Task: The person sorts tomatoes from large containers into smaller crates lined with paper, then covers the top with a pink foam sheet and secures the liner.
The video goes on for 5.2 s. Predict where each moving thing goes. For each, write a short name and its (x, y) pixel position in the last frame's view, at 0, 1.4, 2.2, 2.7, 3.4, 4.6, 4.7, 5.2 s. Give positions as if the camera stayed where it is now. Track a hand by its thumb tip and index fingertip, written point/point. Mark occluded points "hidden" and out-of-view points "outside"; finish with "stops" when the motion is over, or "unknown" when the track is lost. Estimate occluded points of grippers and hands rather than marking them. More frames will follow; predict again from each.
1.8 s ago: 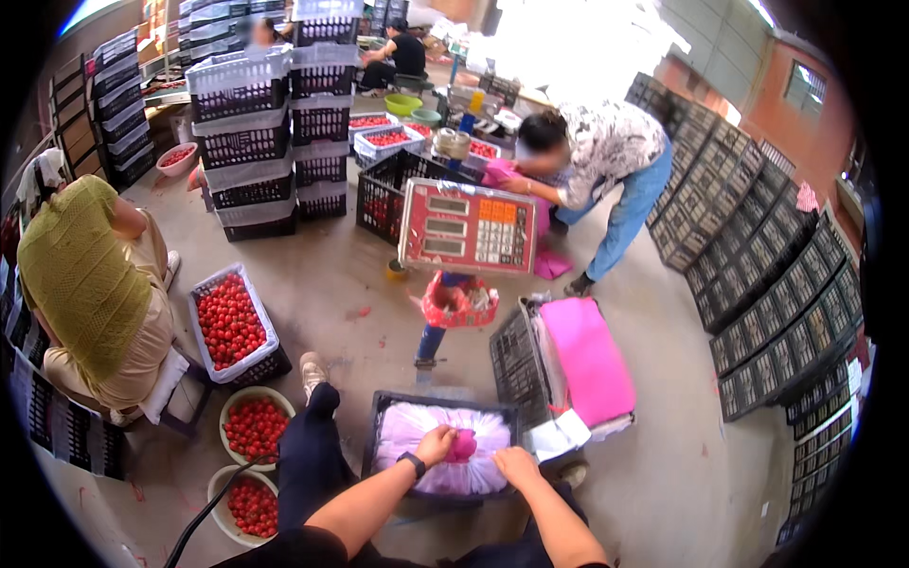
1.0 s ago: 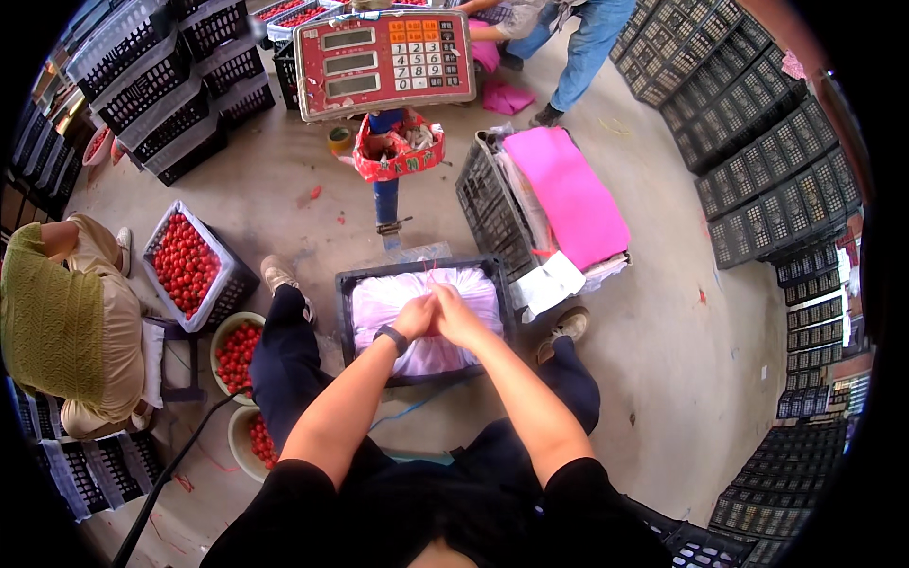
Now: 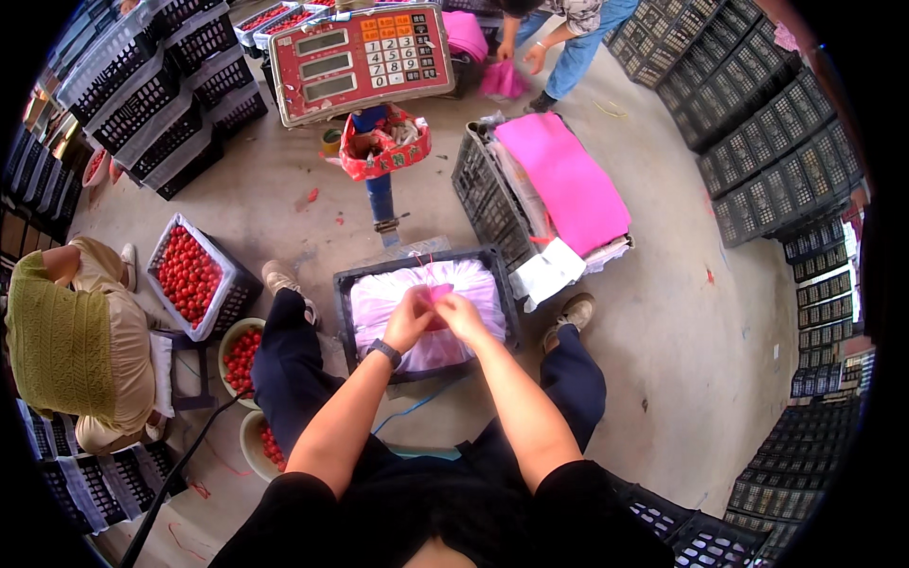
white roll with red string: (558, 263) (558, 263) (558, 263) (558, 263) (558, 263) (558, 264) (553, 261) (516, 299)
left hand: (430, 315)/(426, 289) (426, 312)/(432, 304) (428, 316)/(428, 298) (427, 313)/(419, 296) (435, 320)/(432, 315) (398, 341)/(396, 319) (392, 344)/(390, 323) (444, 331)/(434, 294)
right hand: (437, 306)/(436, 304) (436, 313)/(434, 307) (437, 308)/(439, 307) (438, 310)/(442, 309) (436, 312)/(438, 313) (562, 274)/(578, 254) (563, 276)/(576, 257) (545, 295)/(522, 292)

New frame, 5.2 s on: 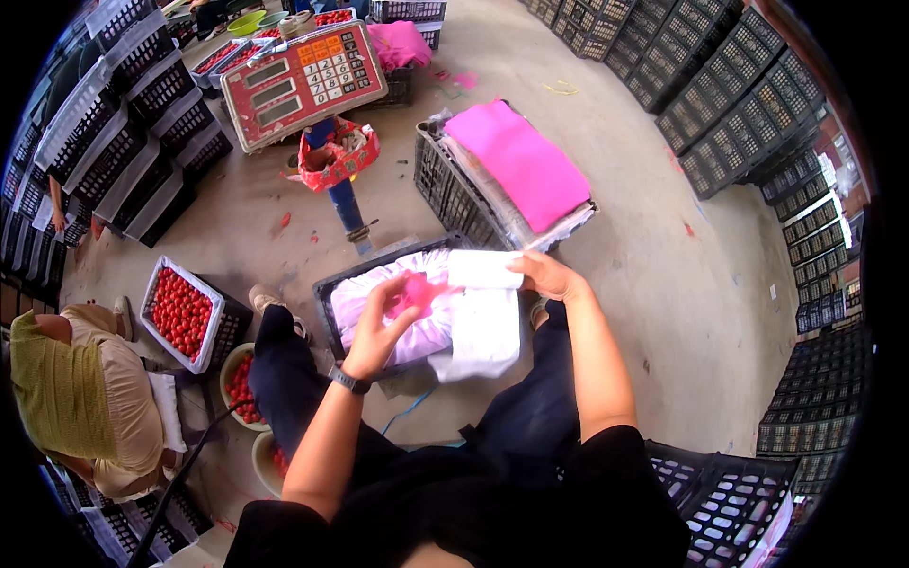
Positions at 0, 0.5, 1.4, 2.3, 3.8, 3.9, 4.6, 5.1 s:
white roll with red string: (484, 273) (407, 326) (423, 353) (421, 357) (379, 391) (377, 394) (403, 398) (485, 336)
left hand: (419, 313)/(405, 280) (392, 329)/(403, 320) (393, 352)/(421, 343) (389, 356)/(426, 352) (347, 389)/(373, 388) (349, 390)/(374, 389) (382, 400)/(392, 392) (446, 366)/(452, 325)
right hand: (511, 263)/(491, 266) (432, 358)/(441, 346) (436, 386)/(446, 375) (441, 385)/(446, 379) (475, 325)/(485, 325) (475, 326)/(488, 324) (512, 311)/(513, 311) (499, 326)/(492, 312)

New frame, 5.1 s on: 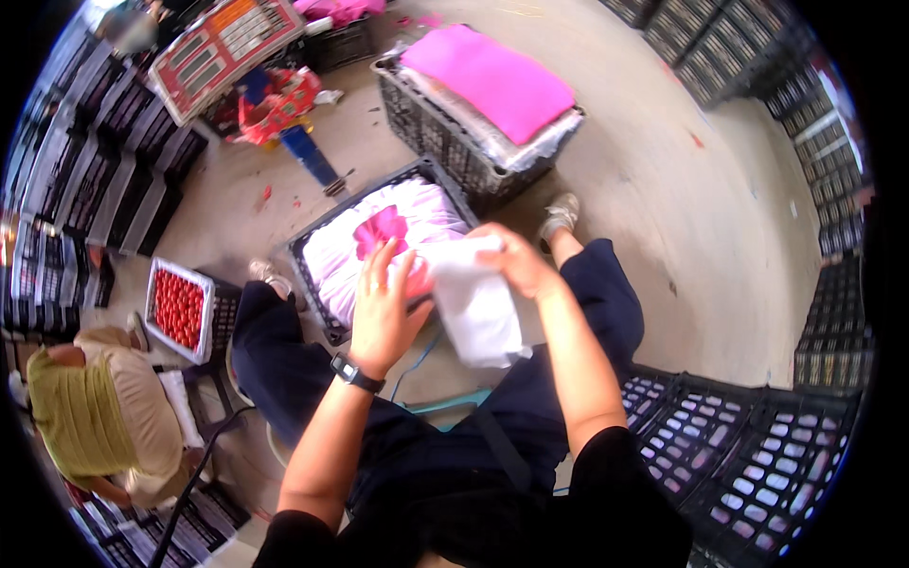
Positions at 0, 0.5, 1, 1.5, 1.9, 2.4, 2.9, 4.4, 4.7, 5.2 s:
black crate with covered contents: (382, 248) (382, 248) (382, 248) (405, 255) (429, 281) (563, 249) (597, 257) (583, 230) stops
white drawstring crate liner: (381, 243) (381, 243) (381, 243) (404, 250) (432, 272) (573, 242) (602, 253) hidden hidden hidden
white roll with red string: (462, 264) (494, 151) (486, 153) stops
lined crate of tomatoes: (185, 311) (185, 311) (185, 311) (185, 311) (185, 311) (185, 311) (185, 311) (185, 311) (187, 298) (197, 280)
left hand: (422, 306)/(416, 256) (442, 314)/(462, 293) (354, 278)/(337, 259) (314, 285)/(313, 283) (337, 301)/(335, 304) (490, 266)/(485, 264) (539, 234)/(534, 223) (249, 372)/(246, 365) (207, 345)/(211, 355) (234, 307)/(239, 311)
right hand: (478, 251)/(470, 237) (509, 159)/(518, 134) (482, 224)/(487, 199) (464, 220)/(473, 210) (512, 238)/(517, 234) (639, 232)/(640, 233) (659, 274)/(666, 271) (417, 188)/(410, 187) (507, 202)/(503, 201) (491, 216)/(488, 218)

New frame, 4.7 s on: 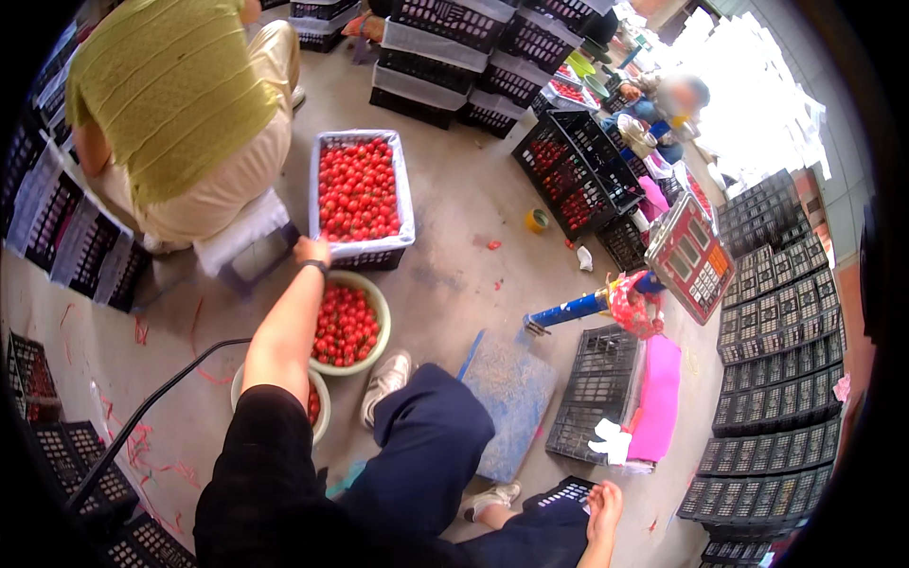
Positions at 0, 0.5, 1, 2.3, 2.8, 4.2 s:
lined crate of tomatoes: (359, 192) (382, 199) (407, 212) (451, 260) (506, 381) (515, 407)
left hand: (315, 234)/(301, 240) (371, 256)/(366, 262) (381, 198)/(374, 191) (373, 250)/(362, 249) (442, 370)/(433, 368) (587, 369)/(589, 354)
right hand: (606, 484)/(603, 480) (590, 479)/(586, 476) (553, 424)/(550, 420) (541, 308)/(549, 300) (584, 437)/(593, 428) (549, 450)/(566, 430)

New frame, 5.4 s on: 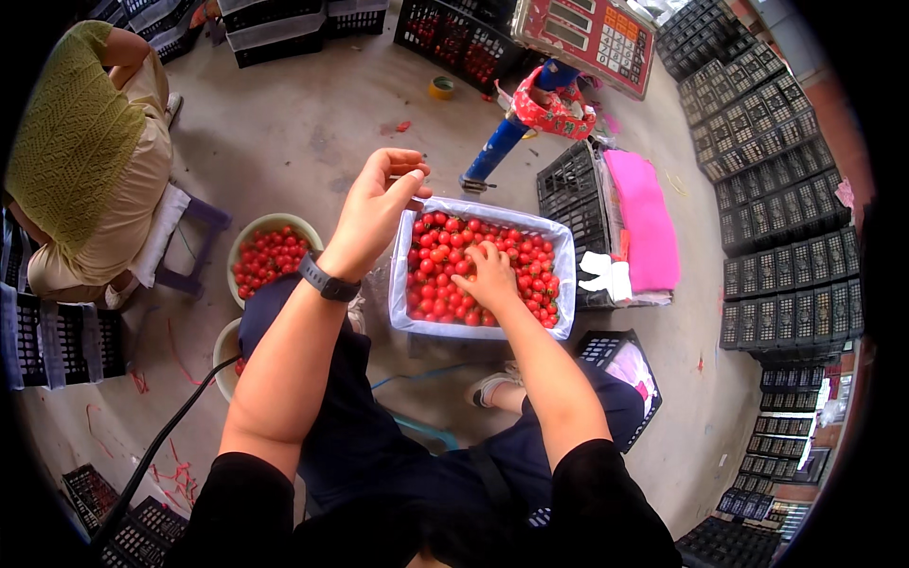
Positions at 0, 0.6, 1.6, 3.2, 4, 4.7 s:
single red tomato: hidden hidden hidden hidden (412, 173) (438, 31)
handful of red tomatoes: hidden hidden (502, 259) (506, 310) (496, 321) (511, 324)
left hand: (418, 172)/(422, 160) (432, 176)/(435, 165) (476, 234)/(473, 224) (411, 241)/(416, 230) (399, 164)/(424, 167) (409, 51)/(419, 64)
right hand: (457, 280)/(470, 253) (452, 276)/(466, 254) (486, 258)/(498, 254) (530, 299)/(520, 297) (518, 304)/(507, 304) (527, 305)/(508, 305)

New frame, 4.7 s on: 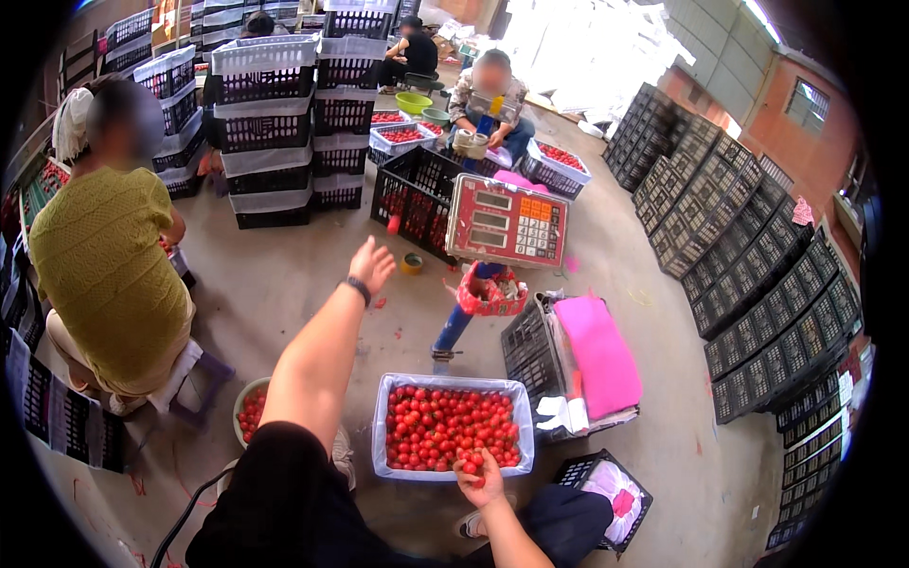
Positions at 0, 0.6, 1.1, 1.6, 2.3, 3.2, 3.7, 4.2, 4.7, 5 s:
handful of red tomatoes: (473, 466) (442, 412) (402, 410) hidden hidden hidden hidden hidden hidden hidden
left hand: (371, 247)/(381, 255) (428, 396)/(443, 390) (382, 395)/(392, 390) (245, 322)/(282, 328) (366, 352)/(374, 340) (395, 385)/(394, 371) stops
right hand: (485, 449)/(468, 451) (437, 406)/(442, 402) (417, 405)/(420, 389) (456, 434)/(452, 427) (458, 460)/(462, 450) (453, 422)/(475, 405) (435, 440)/(439, 425) (474, 424)/(478, 410) (382, 455)/(388, 434) (389, 432)/(394, 412)

